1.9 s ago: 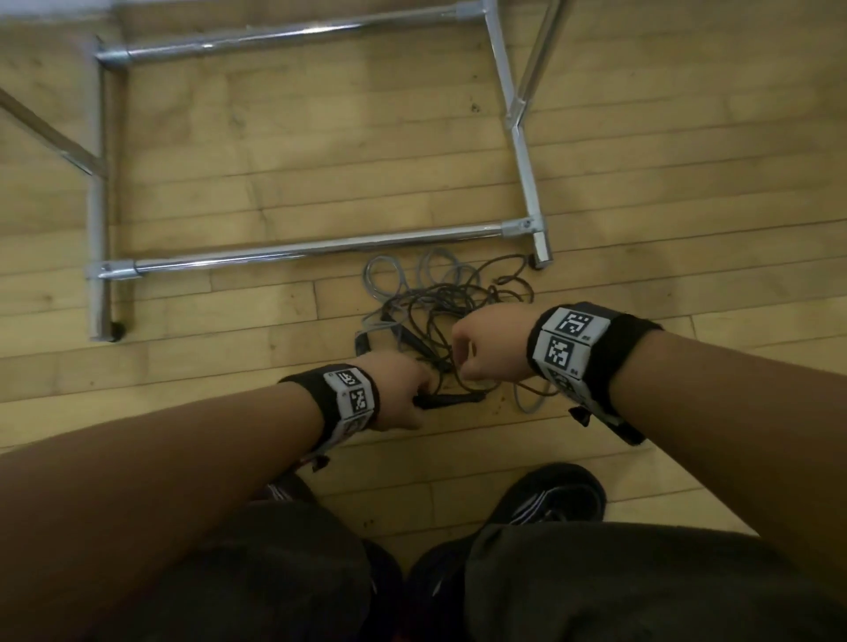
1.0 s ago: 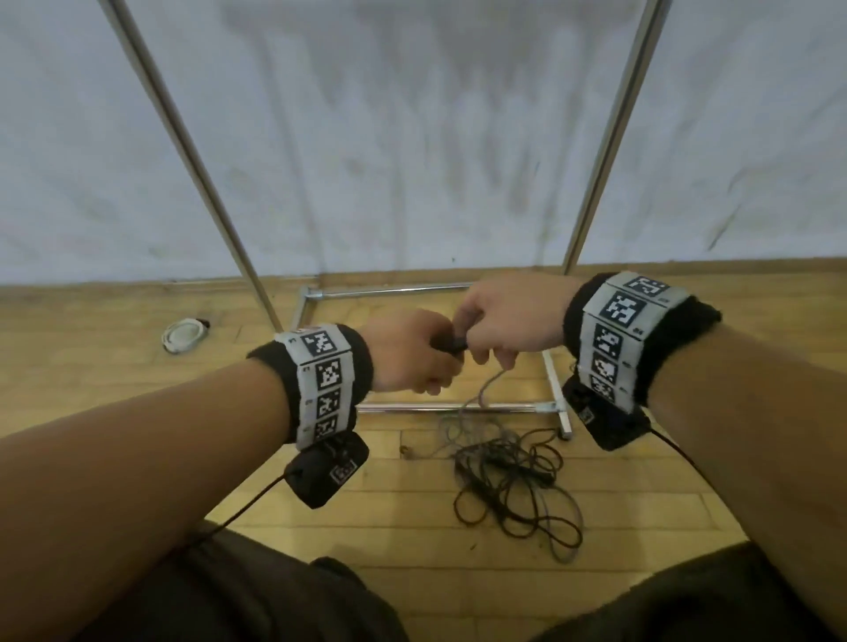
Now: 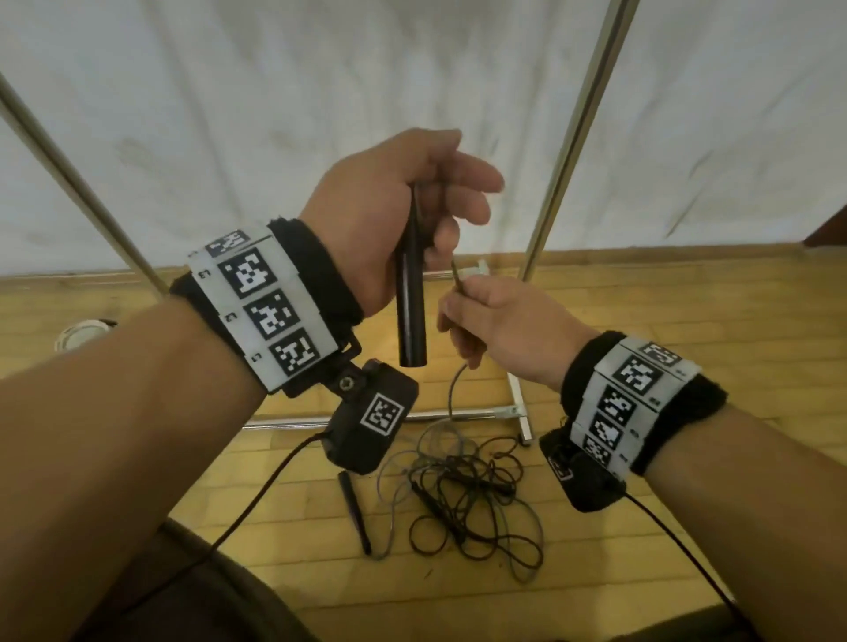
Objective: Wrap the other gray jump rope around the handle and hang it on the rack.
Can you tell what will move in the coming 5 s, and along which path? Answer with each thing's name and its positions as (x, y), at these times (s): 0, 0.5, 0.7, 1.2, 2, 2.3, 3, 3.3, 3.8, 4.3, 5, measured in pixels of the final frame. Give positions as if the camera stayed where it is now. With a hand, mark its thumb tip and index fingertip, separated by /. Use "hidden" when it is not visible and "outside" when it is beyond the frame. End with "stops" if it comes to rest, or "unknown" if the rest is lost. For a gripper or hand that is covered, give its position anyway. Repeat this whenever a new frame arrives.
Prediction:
gray jump rope with black handles: (412, 285) (263, 245) (288, 326) (337, 267) (313, 354) (301, 390) (228, 272) (324, 379) (343, 371) (268, 267) (381, 370)
left hand: (448, 146)/(487, 193) (238, 95)/(272, 100) (349, 245)/(390, 238) (378, 276)/(376, 302) (308, 267)/(328, 270) (388, 316)/(412, 308) (233, 154)/(233, 190) (298, 253)/(312, 253) (384, 301)/(370, 340) (231, 156)/(235, 193) (384, 309)/(409, 301)
right hand: (444, 294)/(445, 330) (431, 368)/(442, 403) (397, 337)/(413, 371) (413, 303)/(436, 330) (480, 329)/(507, 357) (426, 321)/(432, 347) (452, 333)/(466, 364) (474, 368)/(500, 392) (417, 304)/(422, 332) (472, 338)/(475, 360) (415, 304)/(427, 339)

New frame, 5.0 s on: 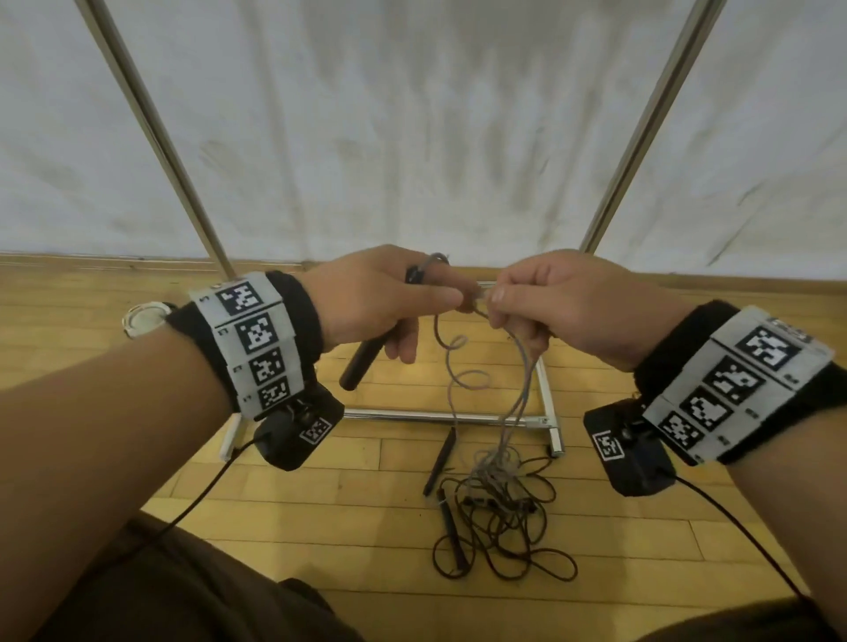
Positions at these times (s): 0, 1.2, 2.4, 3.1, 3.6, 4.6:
gray jump rope with black handles: (450, 351) (340, 336) (373, 337) (423, 315) (363, 279) (427, 319)
left hand: (458, 296)/(478, 292) (404, 275)/(421, 278) (332, 211)/(344, 210) (444, 219)/(424, 251) (302, 126)/(295, 151) (444, 194)/(436, 229)
right hand: (486, 293)/(495, 326) (493, 356)/(505, 378) (531, 385)/(548, 411) (481, 267)/(480, 299) (517, 368)/(522, 389) (483, 261)/(477, 293)

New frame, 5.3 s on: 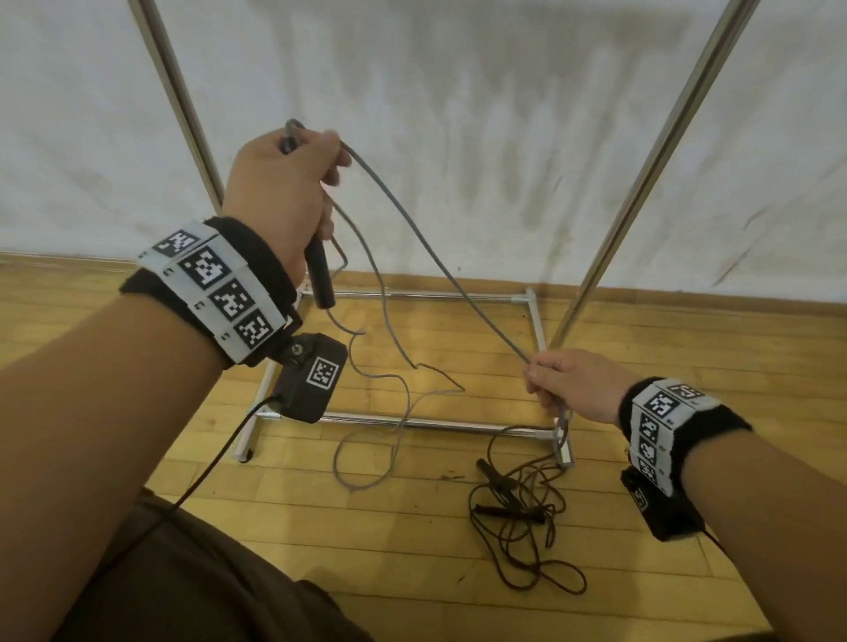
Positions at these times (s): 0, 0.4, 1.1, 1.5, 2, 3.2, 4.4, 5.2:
gray jump rope with black handles: (381, 291) (424, 386) (399, 309) (395, 386) (439, 393) (410, 345) (462, 216) (427, 289)
left hand: (332, 148)/(345, 161) (465, 316)/(484, 297) (382, 139)/(382, 163) (385, 237)/(393, 225) (493, 327)/(485, 333) (450, 298)/(458, 293) (474, 229)/(468, 243) (469, 206)/(473, 211)
right hand: (528, 367)/(532, 394) (492, 329)/(496, 358) (526, 343)/(527, 363) (540, 383)/(544, 410) (500, 334)/(500, 350) (545, 305)/(541, 302) (511, 330)/(496, 336) (532, 378)/(529, 363)

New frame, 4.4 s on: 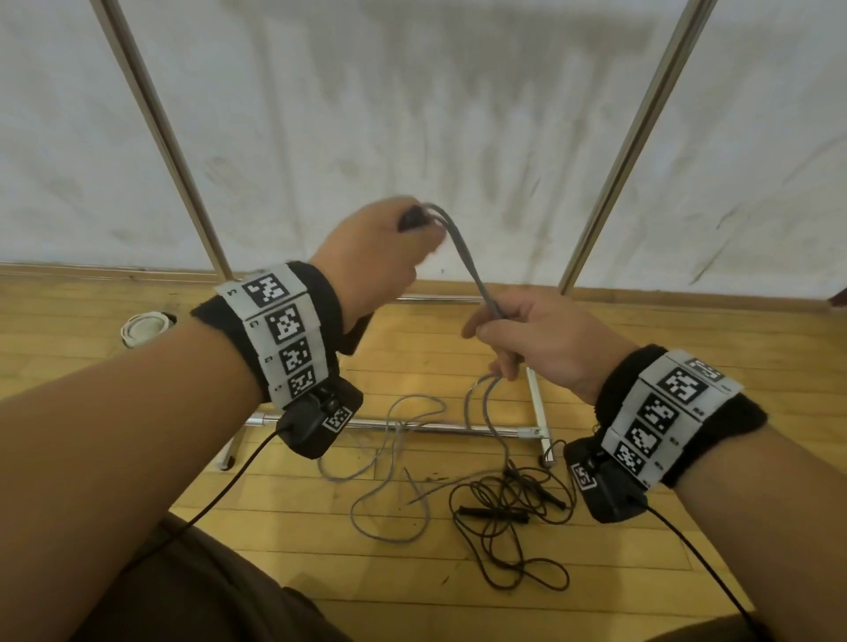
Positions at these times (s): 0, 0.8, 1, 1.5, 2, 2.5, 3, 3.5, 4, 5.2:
gray jump rope with black handles: (430, 218) (397, 291) (433, 324) (436, 313) (458, 291) (466, 278) (446, 341) (464, 345) (431, 288) (464, 270)
left hand: (442, 231)/(436, 245) (435, 209)/(439, 213) (485, 246)/(491, 252) (482, 216)/(503, 216) (421, 161)/(431, 151) (442, 270)/(427, 257) (441, 372)/(437, 352) (455, 385)/(448, 352) (419, 308)/(398, 300) (454, 293)/(434, 296)
right hand: (481, 330)/(467, 336) (503, 377)/(502, 363) (471, 366)/(467, 324) (452, 289)/(441, 302) (471, 257)/(435, 294) (500, 265)/(491, 298) (446, 319)/(458, 340) (511, 290)/(503, 307) (486, 332)/(479, 346) (494, 314)/(483, 356)

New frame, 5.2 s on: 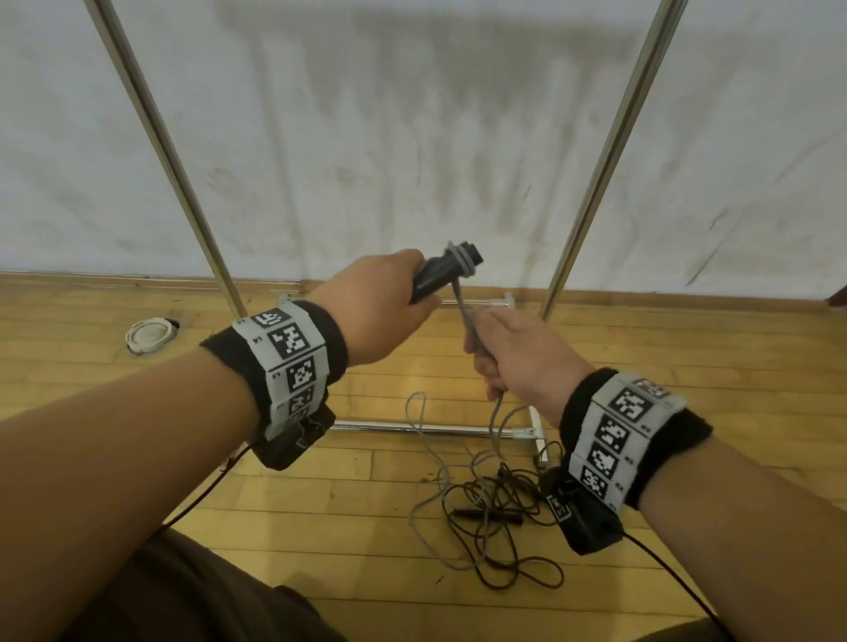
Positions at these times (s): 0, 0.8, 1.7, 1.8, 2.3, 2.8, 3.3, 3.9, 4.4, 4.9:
gray jump rope with black handles: (443, 269) (455, 393) (401, 263) (407, 298) (445, 384) (526, 365) (435, 284) (475, 407) (468, 324) (429, 278)
left hand: (436, 291)/(414, 294) (412, 392)/(427, 379) (383, 285)/(376, 288) (380, 312)/(380, 312) (406, 380)/(422, 369) (488, 357)/(488, 341) (395, 291)/(400, 282) (443, 390)/(457, 370) (414, 316)/(426, 240) (447, 283)/(461, 305)
right hand: (473, 311)/(464, 351) (467, 327)/(475, 344) (426, 364)/(435, 387) (417, 372)/(430, 388) (482, 324)/(482, 340) (516, 301)/(511, 320) (432, 346)/(446, 376) (470, 369)/(475, 364) (489, 306)/(473, 327) (453, 286)/(425, 304)

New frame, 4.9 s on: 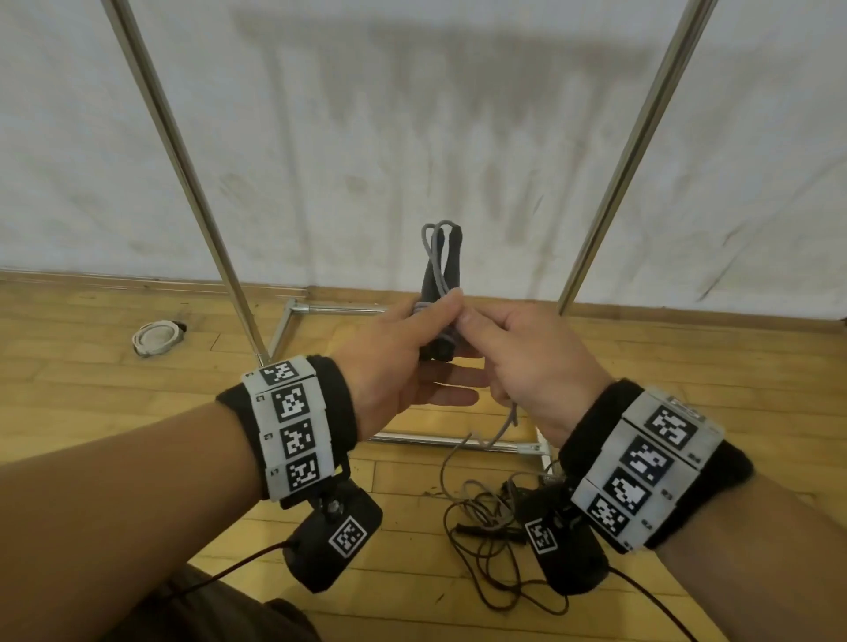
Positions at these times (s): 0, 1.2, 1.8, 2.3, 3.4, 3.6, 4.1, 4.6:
gray jump rope with black handles: (441, 294) (459, 466) (414, 309) (415, 307) (413, 353) (411, 332) (413, 318) (425, 318)
left hand: (459, 300)/(472, 322) (431, 488)/(445, 440) (427, 353)/(425, 337) (412, 285)/(424, 322) (419, 371)/(412, 375) (422, 364)/(412, 357) (419, 304)/(420, 325) (441, 302)/(443, 343)
right hand: (465, 303)/(436, 321) (464, 403)/(481, 406) (451, 373)/(462, 401) (462, 364)/(470, 396) (434, 380)/(452, 393) (449, 369)/(453, 375) (459, 357)/(440, 373) (470, 374)/(458, 392)

